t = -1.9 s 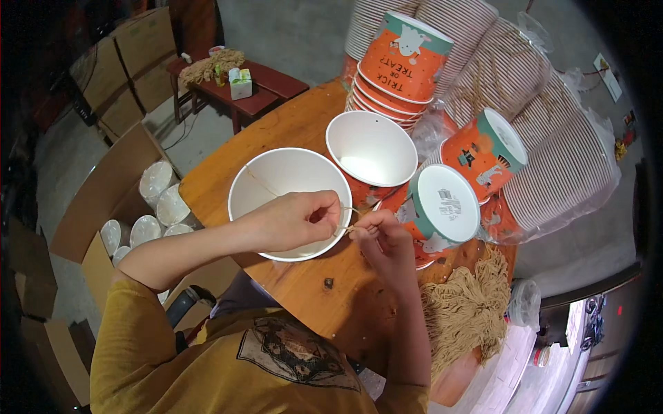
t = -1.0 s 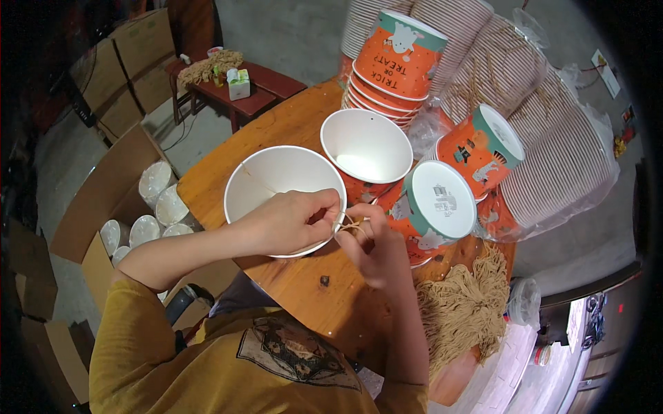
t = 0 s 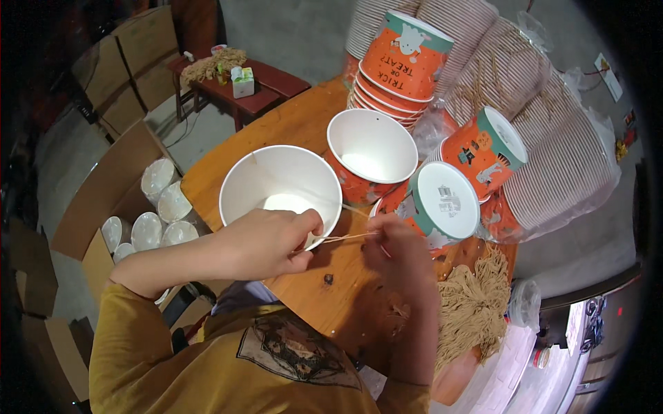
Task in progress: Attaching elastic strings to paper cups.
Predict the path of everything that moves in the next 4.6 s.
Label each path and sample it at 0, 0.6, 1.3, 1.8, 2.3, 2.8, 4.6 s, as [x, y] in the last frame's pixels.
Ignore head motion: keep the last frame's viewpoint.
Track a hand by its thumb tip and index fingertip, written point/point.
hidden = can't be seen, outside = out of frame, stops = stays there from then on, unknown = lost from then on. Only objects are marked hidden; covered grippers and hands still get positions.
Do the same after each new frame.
orange Halloween paper cup: [281, 198] [304, 201] [302, 198] [299, 198] [258, 225] [419, 1] [408, 48]
tan elastic string: [350, 236] [314, 199] [320, 174] [312, 175] [283, 188] [409, 49] hidden
left hand: [308, 262]/[306, 235] [260, 252]/[272, 243] [281, 253]/[277, 251] [288, 262]/[286, 250] [230, 201]/[233, 193] [200, 148]/[208, 142] [336, 181]/[346, 167]
right hand: [369, 238]/[371, 228] [323, 208]/[325, 205] [314, 198]/[322, 197] [309, 194]/[317, 195] [294, 239]/[294, 216] [441, 41]/[433, 47] [351, 231]/[353, 230]

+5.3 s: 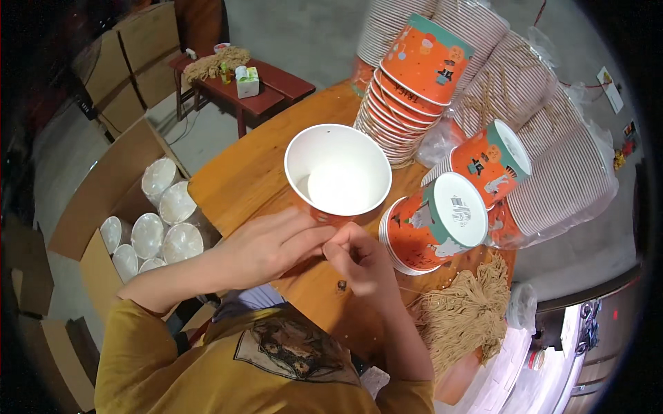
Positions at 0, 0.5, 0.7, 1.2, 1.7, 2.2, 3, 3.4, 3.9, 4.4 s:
orange Halloween paper cup: [338, 175] [338, 175] [338, 175] [344, 199] [328, 214] [339, 213] [335, 204] [328, 195] [312, 182] [313, 178]
tan elastic string: [329, 243] [310, 248] [318, 246] [375, 222] [359, 212] [352, 229] [368, 213] [358, 214] [350, 212] [356, 203]
left hand: [313, 259]/[330, 234] [298, 260]/[295, 249] [314, 254]/[304, 242] [320, 183]/[337, 174] [318, 193]/[330, 190] [330, 206]/[337, 196] [338, 219]/[357, 201] [345, 205]/[353, 208] [342, 209]/[337, 210] [341, 193]/[340, 184]
right hand: [330, 248]/[333, 253] [316, 253]/[317, 254] [323, 249]/[324, 250] [378, 224]/[385, 224] [360, 223]/[366, 218] [354, 233]/[362, 228] [366, 222]/[376, 216] [358, 221]/[368, 215] [347, 220]/[357, 216] [360, 213]/[368, 208]

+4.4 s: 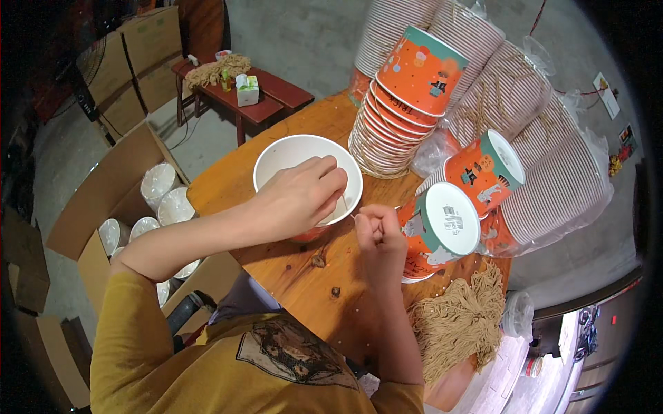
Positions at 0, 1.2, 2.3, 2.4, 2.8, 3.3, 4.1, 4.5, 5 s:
orange Halloween paper cup: [308, 186] [322, 196] stops
tan elastic string: [349, 211] [361, 228] [361, 220] [363, 217] [362, 223] stops
left hand: [334, 201]/[334, 192] [358, 231]/[355, 235] [344, 226]/[352, 216] [345, 226]/[354, 213] [349, 221]/[365, 204] [356, 245]/[354, 228] [344, 226]/[345, 224] [347, 225]/[349, 219] [354, 225]/[364, 204]
right hand: [353, 220]/[361, 216] [381, 205]/[373, 198] [366, 224]/[367, 225] [371, 221]/[373, 216] [358, 224]/[364, 229] [363, 220]/[365, 227] [359, 225]/[362, 230] [358, 226]/[362, 230] [365, 222]/[366, 229]

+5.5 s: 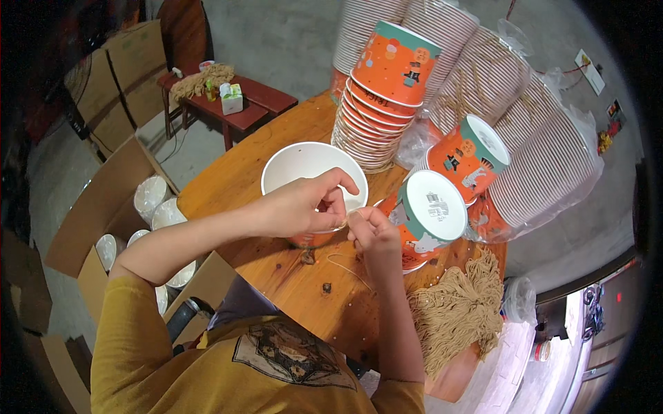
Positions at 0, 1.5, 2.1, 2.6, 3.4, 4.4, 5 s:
left hand: [340, 221]/[351, 196] [338, 216]/[341, 191] [337, 219]/[343, 195] [337, 219]/[344, 198] [336, 222]/[330, 220] [336, 218]/[334, 215] [335, 211]/[327, 206]

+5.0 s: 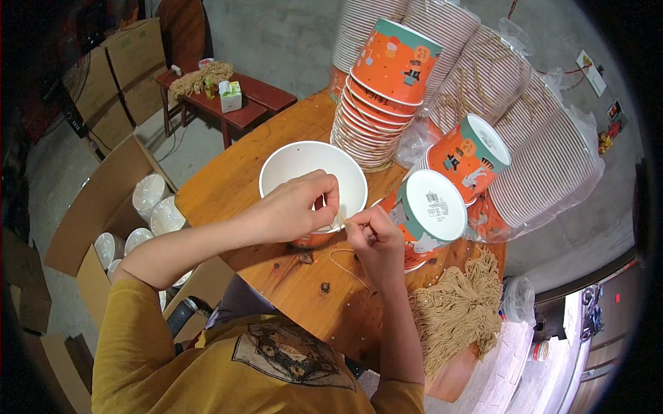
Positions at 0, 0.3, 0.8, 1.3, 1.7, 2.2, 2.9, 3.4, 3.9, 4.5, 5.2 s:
orange Halloween paper cup: [313, 191] [312, 192] [314, 191] [309, 190] [326, 207] [331, 221] [337, 220] [336, 222] [331, 231] [325, 228] [321, 210]
tan elastic string: [343, 223] [343, 222] [344, 225] [348, 232] [331, 226] [322, 218] [323, 225] [321, 225] [324, 218] [333, 215] [316, 216]
left hand: [333, 211]/[326, 206] [335, 211]/[327, 207] [334, 212]/[327, 208] [317, 238]/[318, 219] [281, 235]/[292, 230] [312, 233]/[306, 231] [315, 236]/[307, 232] [288, 210]/[298, 194] [310, 221]/[306, 216] [289, 204]/[281, 205] [284, 183]/[286, 174]
right hand: [351, 226]/[357, 227] [353, 225]/[355, 223] [352, 228]/[359, 231] [369, 239]/[370, 227] [357, 215]/[355, 214] [336, 216]/[333, 215] [330, 223]/[334, 222] [343, 227]/[344, 223] [339, 217]/[343, 217] [369, 220]/[372, 224] [346, 234]/[354, 234]

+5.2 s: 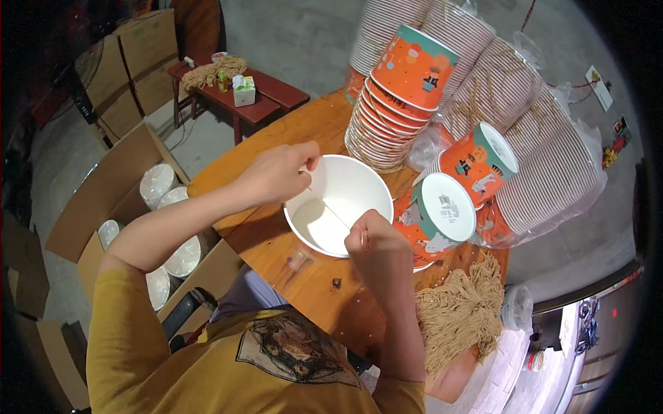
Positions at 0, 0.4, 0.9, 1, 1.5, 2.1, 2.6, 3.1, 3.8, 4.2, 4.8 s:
orange Halloween paper cup: [338, 206] [302, 213] [334, 206] [336, 206] [351, 229] [363, 231] [342, 265] [335, 250] [327, 203] [330, 207] [331, 209]
tan elastic string: [334, 211] [362, 199] [395, 190] [403, 195] [376, 227] [384, 227] [366, 259] [352, 261] [374, 194] [365, 191] [370, 197]
left hand: [303, 178]/[304, 169] [307, 164]/[323, 151] [331, 163]/[349, 148] [362, 199]/[377, 171] [383, 247]/[379, 207] [316, 256]/[312, 262] [377, 255]/[363, 253] [331, 301]/[331, 282] [321, 208]/[327, 205] [326, 210]/[343, 199] [332, 216]/[350, 204]
right hand: [362, 231]/[370, 231] [387, 201]/[383, 198] [423, 191]/[412, 181] [422, 187]/[412, 174] [427, 176]/[416, 165] [432, 225]/[429, 222] [371, 262]/[376, 241] [413, 266]/[416, 268] [375, 231]/[387, 229] [357, 222]/[370, 218] [354, 225]/[370, 219]

